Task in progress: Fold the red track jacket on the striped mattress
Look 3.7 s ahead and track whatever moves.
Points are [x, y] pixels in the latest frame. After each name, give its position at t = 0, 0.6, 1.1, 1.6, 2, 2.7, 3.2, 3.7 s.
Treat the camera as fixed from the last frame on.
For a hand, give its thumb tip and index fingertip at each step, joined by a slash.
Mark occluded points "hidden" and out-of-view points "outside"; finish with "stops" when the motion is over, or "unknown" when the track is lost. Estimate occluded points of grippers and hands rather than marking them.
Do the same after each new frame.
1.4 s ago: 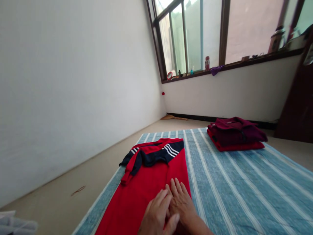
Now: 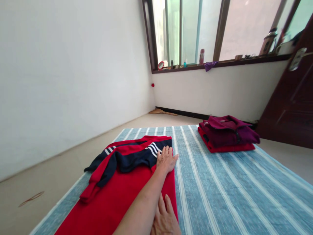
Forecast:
right hand: [137, 231]/[139, 200] [135, 230]/[140, 200] [132, 234]/[138, 201] outside/[139, 202] outside/[138, 202] outside/[138, 202] [138, 229]/[138, 200] outside/[139, 201]

